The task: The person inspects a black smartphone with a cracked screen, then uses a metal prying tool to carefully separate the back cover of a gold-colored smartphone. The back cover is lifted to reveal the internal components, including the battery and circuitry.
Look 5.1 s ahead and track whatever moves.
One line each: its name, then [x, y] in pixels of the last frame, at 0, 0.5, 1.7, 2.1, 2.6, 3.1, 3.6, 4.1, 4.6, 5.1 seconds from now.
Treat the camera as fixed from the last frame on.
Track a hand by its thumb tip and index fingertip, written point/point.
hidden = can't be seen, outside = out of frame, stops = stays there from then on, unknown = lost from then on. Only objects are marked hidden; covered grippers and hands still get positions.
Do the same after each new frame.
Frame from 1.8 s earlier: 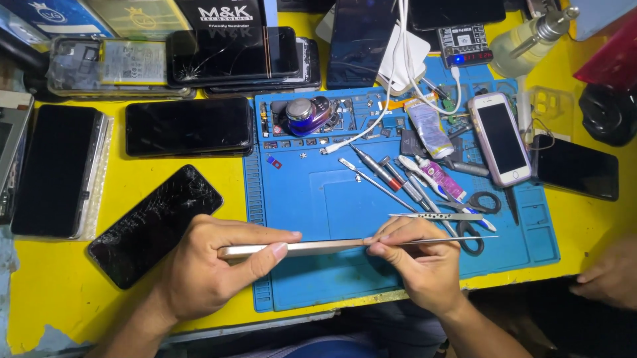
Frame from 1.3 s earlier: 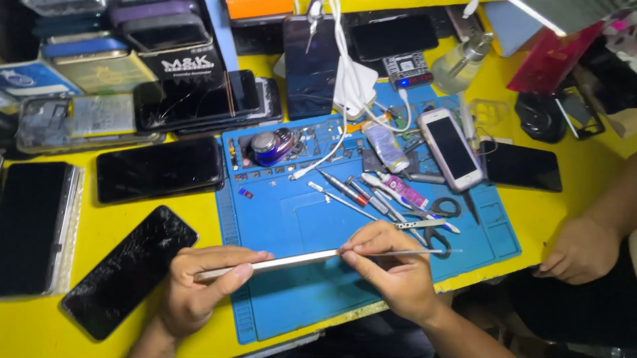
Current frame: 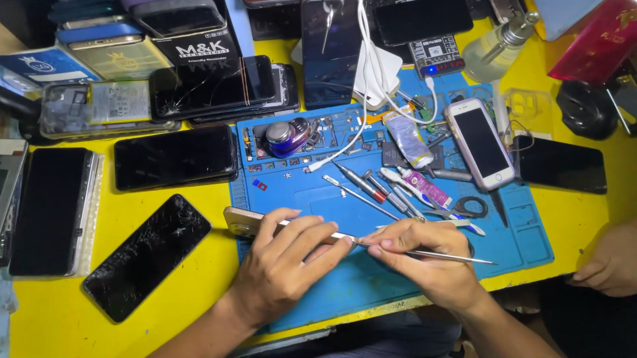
gold smartphone: [289, 231] [290, 230] [295, 225] [295, 223] [292, 225] [291, 225] [291, 224] [300, 222] stops
metal prying tool: [430, 255] [423, 256] [434, 258] [432, 252] [464, 238] [377, 205] stops
blue and white toothbrush: [432, 201] [432, 201] [432, 201] [432, 201] [432, 201] [418, 178] [419, 170] [417, 168] [441, 183] [441, 183]
flat pink tube: [426, 188] [426, 188] [426, 188] [426, 188] [426, 188] [418, 174] [424, 168] [420, 162] [430, 179] [430, 179]
left hand: [331, 245]/[348, 241] [336, 242]/[352, 246] [340, 237]/[355, 245] [344, 236]/[354, 244] [341, 240]/[351, 247] [340, 232]/[352, 246] [342, 233]/[353, 244] [345, 234]/[354, 245] [343, 234]/[357, 244] [338, 233]/[353, 250]
right hand: [371, 256]/[387, 255] [367, 260]/[380, 257] [373, 262]/[386, 261] [366, 260]/[382, 260] [420, 263]/[423, 251] [417, 191]/[424, 192] [412, 185]/[409, 169] [417, 194]/[401, 172] [382, 256]/[389, 238] [367, 260]/[368, 245]

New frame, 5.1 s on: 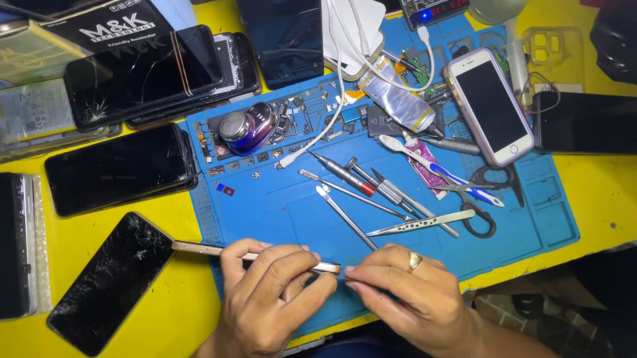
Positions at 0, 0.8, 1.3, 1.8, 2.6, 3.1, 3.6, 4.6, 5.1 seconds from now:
gold smartphone: [256, 258] [255, 256] [256, 256] [255, 256] [254, 253] [257, 245] [262, 243] [250, 271] [252, 268]
double-edge razor blade: hidden [346, 274] [345, 273] [342, 274] [340, 273] [340, 261] [345, 248] [384, 261] [384, 261]
left hand: [309, 260]/[329, 279] [306, 261]/[331, 279] [305, 260]/[331, 280] [303, 258]/[330, 281] [305, 259]/[328, 280] [309, 259]/[330, 262] [322, 257]/[334, 240] [306, 279]/[330, 282] [314, 285]/[331, 288]
right hand: [350, 285]/[348, 269] [352, 280]/[349, 270] [352, 282]/[347, 269] [347, 282]/[342, 270] [348, 281]/[344, 269] [349, 272]/[344, 257] [350, 254]/[346, 246] [399, 240]/[395, 204] outside

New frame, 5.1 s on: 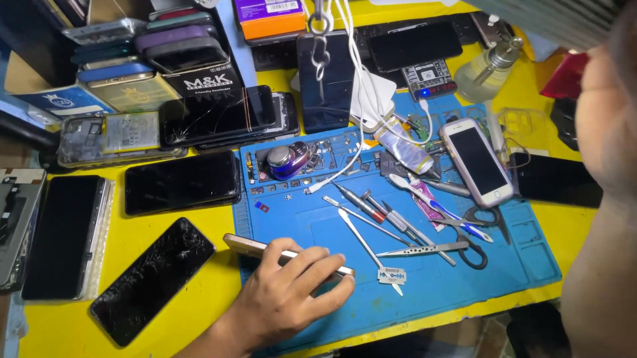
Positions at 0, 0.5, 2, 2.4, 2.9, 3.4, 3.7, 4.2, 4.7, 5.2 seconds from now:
double-edge razor blade: [392, 275] [392, 275] [360, 278] [358, 279] [358, 278] [357, 278] [361, 279] [361, 278] [356, 277] [355, 279]
left hand: [336, 276]/[349, 281] [346, 278]/[349, 286] [339, 268]/[351, 286] [336, 268]/[351, 286] stops
right hand: [615, 42]/outside [591, 182]/[546, 122] [364, 290]/[365, 272] [366, 291]/[365, 276] stops

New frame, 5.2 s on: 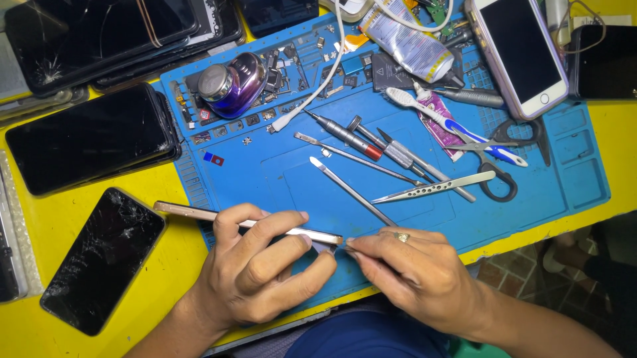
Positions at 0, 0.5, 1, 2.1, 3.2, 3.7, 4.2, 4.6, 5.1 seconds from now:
left hand: [310, 240]/[328, 260] [310, 239]/[329, 259] [309, 238]/[329, 260] [309, 239]/[326, 262] [304, 239]/[323, 263] [306, 237]/[328, 256] [307, 242]/[346, 235] [315, 234]/[326, 247] [309, 227]/[320, 249]

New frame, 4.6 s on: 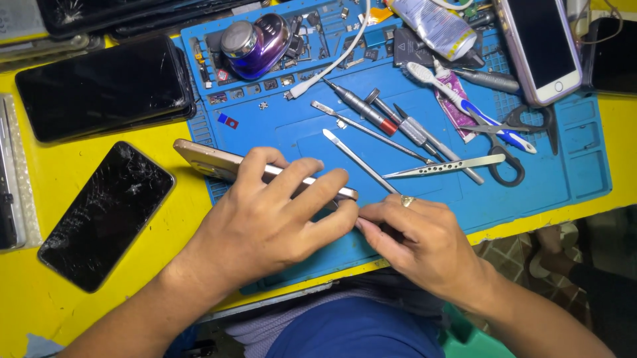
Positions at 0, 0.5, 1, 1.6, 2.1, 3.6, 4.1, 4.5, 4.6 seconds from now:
gold smartphone: [265, 176] [262, 175] [262, 173] [263, 171] [261, 171] [326, 160] [343, 150] [355, 162] [357, 164]
double-edge razor blade: hidden hidden hidden hidden hidden [421, 171] [419, 156] [439, 188] [443, 188]
left hand: [331, 191]/[341, 206] [325, 184]/[334, 208] [329, 184]/[330, 207] [329, 183]/[330, 207] [326, 182]/[326, 208] [377, 183]/[332, 147] [383, 172]/[349, 140] [391, 184]/[377, 179] [391, 184]/[375, 183]
right hand: [359, 225]/[360, 219] [359, 219]/[360, 213] [360, 223]/[359, 217] [359, 222]/[364, 222] [359, 222]/[378, 234] [405, 191]/[417, 192] [430, 178]/[431, 167] [469, 214]/[460, 188] [466, 221]/[464, 201]

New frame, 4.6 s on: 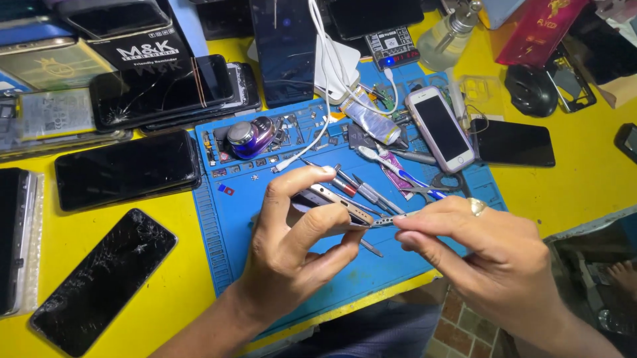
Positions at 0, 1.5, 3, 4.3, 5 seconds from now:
gold smartphone: [333, 207] [302, 207] [284, 228] [282, 224] [281, 218]
double-edge razor blade: [387, 220] [401, 210] [338, 254] [328, 244] [333, 223]
left hand: [356, 220]/[345, 216] [340, 222]/[311, 213] [311, 257]/[298, 239] [305, 256]/[302, 233] [292, 247]/[299, 218]
right hand: [404, 240]/[400, 227] [402, 220]/[409, 215] [339, 275]/[339, 257] [328, 266]/[332, 251] [355, 209]/[356, 186]

